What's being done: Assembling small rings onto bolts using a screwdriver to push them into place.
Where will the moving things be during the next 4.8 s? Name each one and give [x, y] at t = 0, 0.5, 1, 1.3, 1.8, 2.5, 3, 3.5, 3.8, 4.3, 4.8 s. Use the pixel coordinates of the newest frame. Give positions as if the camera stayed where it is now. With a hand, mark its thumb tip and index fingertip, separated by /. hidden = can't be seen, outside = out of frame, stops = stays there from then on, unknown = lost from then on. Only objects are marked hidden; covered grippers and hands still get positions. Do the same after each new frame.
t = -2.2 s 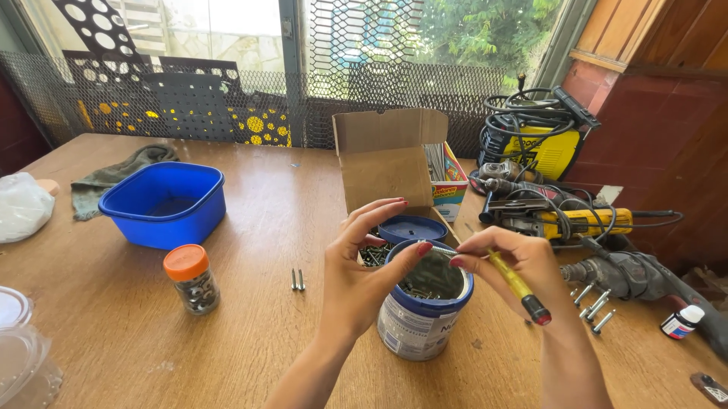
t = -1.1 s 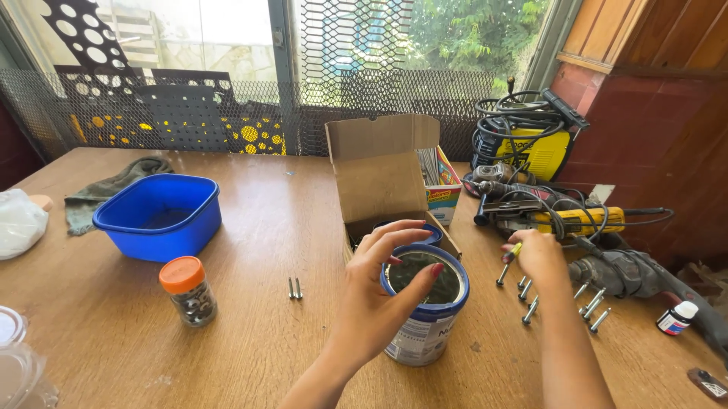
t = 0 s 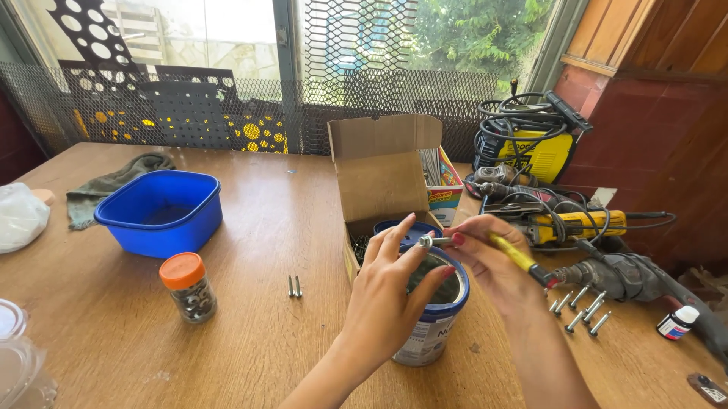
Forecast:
yellow screwdriver with black and red cap: [514, 254] [481, 277] [515, 272] [516, 248] [532, 231] [534, 229] [541, 238] [540, 234] [547, 246] [540, 257] [539, 258]
silver hex-head bolt with washer: [438, 241] [419, 243] [415, 243] [419, 244] [430, 254] [429, 253] [432, 254] [440, 263] [437, 262] stops
left hand: [448, 271]/[432, 251] [420, 253]/[429, 230] [416, 252]/[428, 237] [417, 254]/[420, 277] [427, 259]/[442, 273] [430, 256]/[421, 287] [423, 256]/[442, 282] [433, 264]/[443, 284] [433, 264]/[434, 291] stops
right hand: [457, 243]/[461, 227] [422, 273]/[423, 259] [465, 238]/[473, 228] [465, 234]/[456, 220] [474, 236]/[464, 234] [482, 243]/[469, 242] [473, 247]/[474, 240] [481, 252]/[471, 254] [479, 259]/[470, 257] [464, 268]/[459, 266] [461, 269]/[457, 267]

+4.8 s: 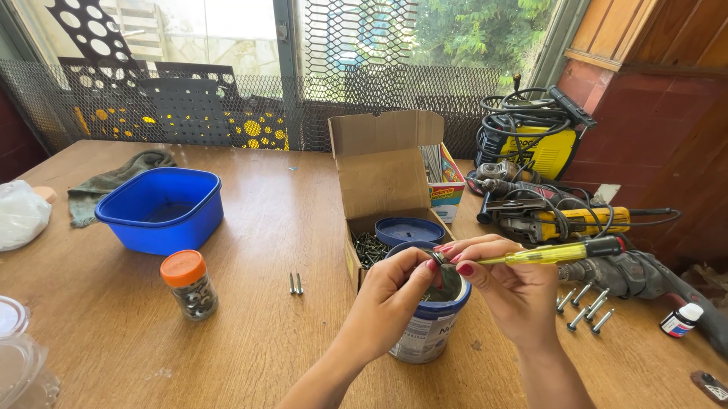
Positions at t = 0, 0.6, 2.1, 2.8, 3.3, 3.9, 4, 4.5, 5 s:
yellow screwdriver with black and red cap: [541, 254] [536, 258] [543, 249] [538, 243] [534, 244] [533, 241] [533, 241] [535, 239] [540, 239]
left hand: [435, 261]/[441, 286] [437, 264]/[441, 286] [440, 271]/[442, 265] [442, 269]/[433, 269] [432, 269]/[421, 280] [433, 268]/[427, 269] [433, 268]/[427, 267] [438, 270]/[429, 265] [439, 267]/[431, 258]

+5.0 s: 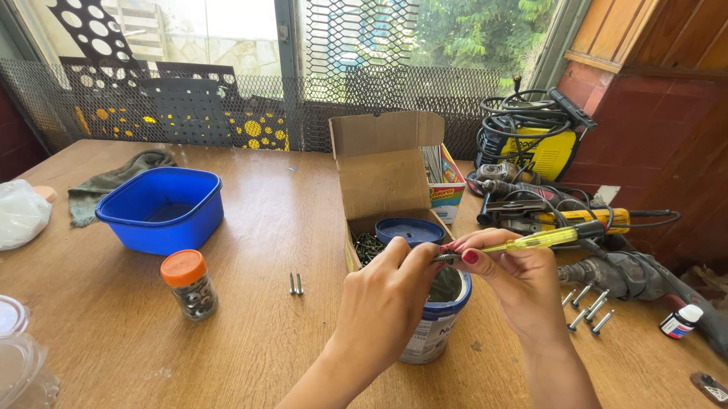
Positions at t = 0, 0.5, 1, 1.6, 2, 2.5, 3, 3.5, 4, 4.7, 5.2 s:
left hand: [440, 267]/[433, 258] [439, 270]/[435, 265] [440, 271]/[435, 263] [441, 271]/[439, 261] [441, 273]/[443, 257] [443, 267]/[430, 262] [415, 250]/[418, 250] [445, 274]/[442, 258] [434, 267]/[437, 261] stops

